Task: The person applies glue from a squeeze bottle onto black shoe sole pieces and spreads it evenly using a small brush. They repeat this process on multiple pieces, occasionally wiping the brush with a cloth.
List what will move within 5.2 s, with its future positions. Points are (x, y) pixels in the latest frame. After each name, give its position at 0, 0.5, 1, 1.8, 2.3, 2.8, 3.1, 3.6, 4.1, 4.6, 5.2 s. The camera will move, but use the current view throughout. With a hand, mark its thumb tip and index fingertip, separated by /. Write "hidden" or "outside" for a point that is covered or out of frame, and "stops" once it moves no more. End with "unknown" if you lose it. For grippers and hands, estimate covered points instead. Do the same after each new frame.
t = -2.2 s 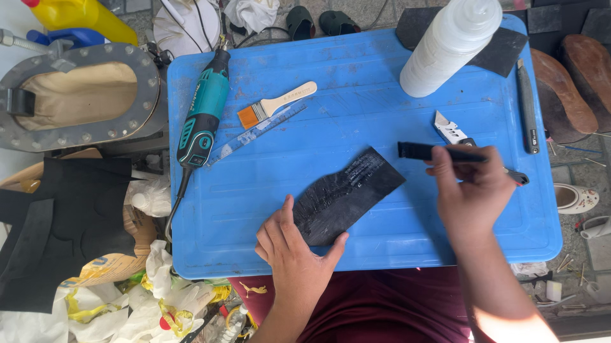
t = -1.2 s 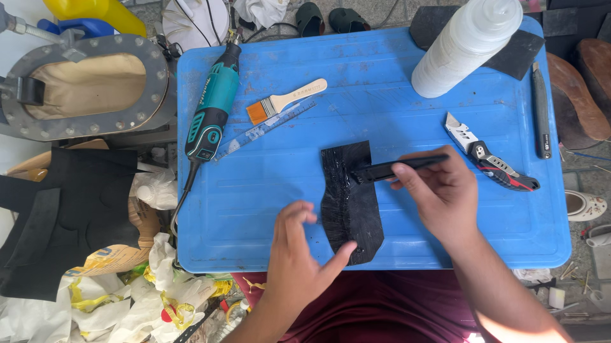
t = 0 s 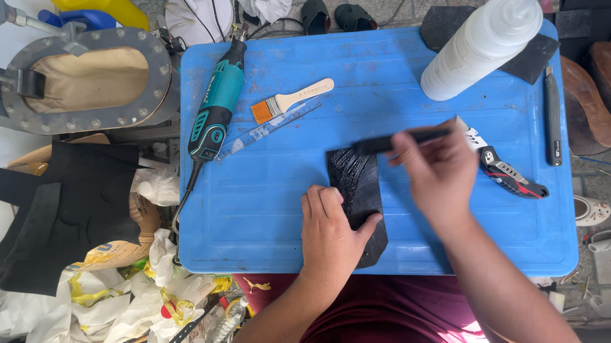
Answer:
black shoe sole piece: (358, 202) (356, 202) (354, 200) (355, 201) (347, 194) (354, 189) (360, 188) (360, 188) (355, 189) (359, 186) (363, 189)
small black glue brush: (401, 140) (412, 154) (411, 173) (413, 165) (419, 193) (403, 179) (405, 210) (430, 200) (394, 182) (372, 231) (356, 234)
left hand: (377, 217)/(339, 196) (377, 217)/(337, 196) (375, 217)/(335, 197) (359, 262)/(324, 216) (328, 235)/(294, 162) (350, 230)/(304, 172) stops
right hand: (397, 137)/(408, 139) (412, 150)/(424, 151) (406, 166)/(416, 168) (416, 170)/(416, 158) (416, 199)/(430, 188) (413, 192)/(409, 178) (414, 228)/(410, 214) (420, 204)/(427, 194) (396, 204)/(398, 196) (372, 231)/(376, 220) (355, 228)/(358, 220)

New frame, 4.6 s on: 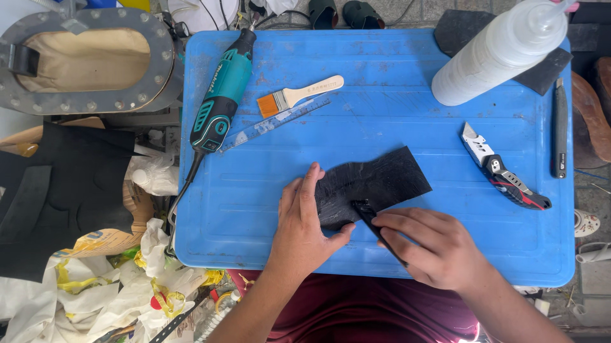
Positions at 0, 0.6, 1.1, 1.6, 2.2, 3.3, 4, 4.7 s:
black shoe sole piece: (368, 187) (372, 190) (372, 192) (360, 183) (359, 180) (370, 192) (368, 200) (377, 191)
small black glue brush: (381, 233) (365, 236) (346, 215) (509, 169) (495, 185) (481, 149) (490, 160) (458, 143)
white squeeze glue bottle: (497, 53) (497, 53) (497, 53) (497, 53) (497, 53) (512, 91) (473, 125) (433, 114)
left hand: (352, 227)/(313, 165) (353, 229)/(313, 168) (352, 229)/(308, 168) (348, 221)/(297, 174) (355, 222)/(300, 175) (331, 132)/(333, 120) (332, 208)/(363, 123) (334, 197)/(354, 128)
right hand: (381, 233)/(386, 223) (363, 230)/(368, 221) (358, 229)/(355, 220) (506, 178)/(527, 170) (496, 189)/(508, 180) (538, 101)/(493, 98) (453, 161)/(463, 117) (411, 153)/(434, 86)

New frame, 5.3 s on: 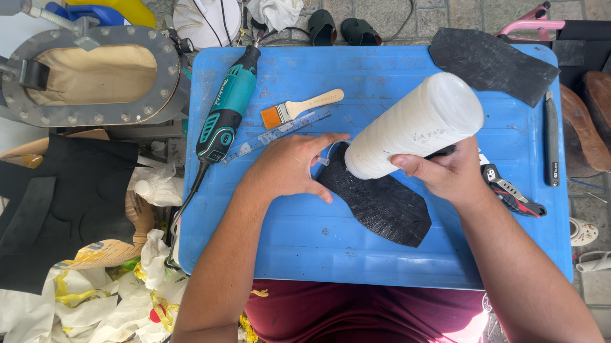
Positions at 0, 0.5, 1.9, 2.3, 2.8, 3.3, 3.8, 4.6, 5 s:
small black glue brush: (439, 152) (464, 160) (511, 220) (475, 189) (432, 166) (422, 153) (438, 172) (401, 139) (383, 141)
white squeeze glue bottle: (414, 126) (441, 135) (479, 194) (471, 149) (437, 114) (448, 76) stops
right hand: (396, 163)/(413, 109) (417, 167)/(435, 118) (450, 224)/(467, 174) (476, 157)/(460, 153) (488, 109)/(428, 105) (462, 100)/(410, 108) (457, 163)/(428, 155) (395, 143)/(410, 138) (379, 142)/(397, 143)

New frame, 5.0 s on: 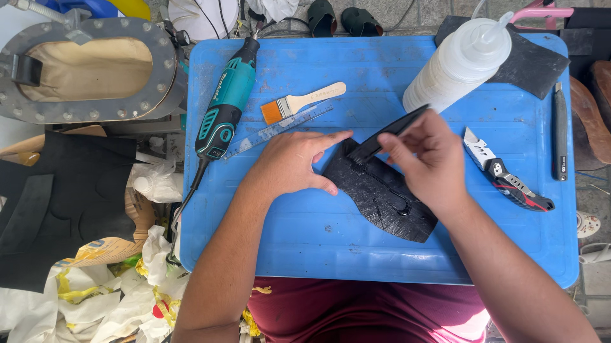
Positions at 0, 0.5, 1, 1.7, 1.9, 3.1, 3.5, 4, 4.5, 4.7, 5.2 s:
black shoe sole piece: (380, 191) (371, 186) (379, 190) (378, 186) (378, 186) (368, 183) (373, 187) (383, 188) (379, 193) (383, 195) (384, 199)
small black glue brush: (388, 135) (397, 188) (417, 134) (433, 152) (458, 148) (444, 153) (471, 159) (446, 157) (457, 159) (442, 166) (441, 230)
left hand: (331, 201)/(353, 133) (331, 200)/(349, 133) (332, 201)/(352, 132) (330, 198)/(345, 130) (332, 200)/(337, 134) (343, 226)/(302, 175) (370, 245)/(309, 204) (363, 244)/(333, 196) (365, 131)/(374, 113) (357, 135)/(368, 119) (359, 158)/(373, 119)
right hand: (383, 136)/(402, 137) (383, 187)/(396, 177) (410, 136)/(427, 144) (428, 158)/(440, 150) (446, 147)/(460, 147) (437, 155)/(449, 153) (462, 157)/(473, 158) (436, 157)/(446, 151) (449, 156)/(458, 156) (433, 169)/(447, 164) (426, 233)/(427, 213)

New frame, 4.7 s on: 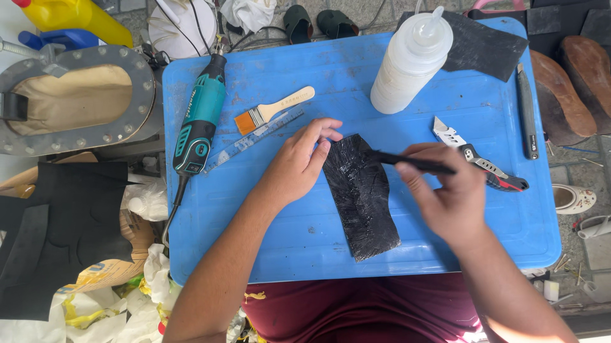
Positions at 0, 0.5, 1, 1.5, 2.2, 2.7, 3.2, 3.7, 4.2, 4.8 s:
small black glue brush: (409, 163) (414, 226) (386, 199) (397, 172) (427, 124) (415, 161) (417, 176) (443, 188) (413, 226) (426, 219)
left hand: (328, 141)/(337, 124) (333, 162)/(341, 124) (367, 277)/(338, 172) (372, 281)/(338, 172) (372, 274)/(336, 170) (372, 272)/(335, 170) (373, 272)/(334, 170) (372, 270)/(333, 170) (372, 269)/(335, 169) (370, 286)/(341, 184)
right hand: (401, 167)/(413, 160) (401, 230)/(397, 210) (390, 208)/(386, 188) (400, 177)/(404, 164) (420, 124)/(427, 128) (415, 165)/(421, 166) (414, 178)/(423, 186) (439, 190)/(444, 193) (419, 231)/(421, 224) (427, 224)/(429, 221)

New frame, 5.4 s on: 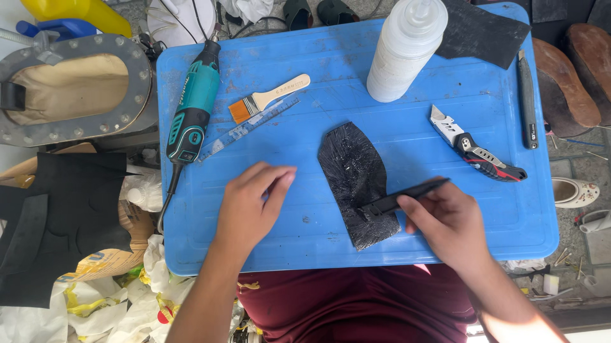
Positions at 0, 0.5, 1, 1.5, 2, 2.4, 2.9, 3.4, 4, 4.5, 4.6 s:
black shoe sole piece: (358, 185) (361, 181) (361, 183) (360, 182) (358, 184) (358, 184) (353, 172) (331, 165) (329, 166) (336, 184) (336, 182)
small black glue brush: (404, 197) (387, 143) (389, 151) (383, 146) (384, 129) (455, 130) (468, 155) (443, 174) (406, 162) (341, 130) (336, 129)
left hand: (290, 178)/(291, 171) (372, 251)/(327, 139) (367, 258)/(336, 151) (365, 259)/(328, 153) (330, 250)/(287, 149) (297, 186)/(296, 169) (380, 198)/(346, 123) (285, 180)/(275, 146) (322, 223)/(268, 156) (295, 215)/(282, 141) (295, 217)/(283, 143)
right hand: (406, 204)/(413, 201) (384, 147)/(387, 145) (385, 157)/(393, 156) (380, 152)/(385, 151) (384, 134)/(391, 133) (456, 129)/(464, 127) (493, 136)/(476, 147) (442, 147)/(431, 156) (411, 156)/(404, 147) (338, 135)/(337, 125) (334, 137)/(333, 127)

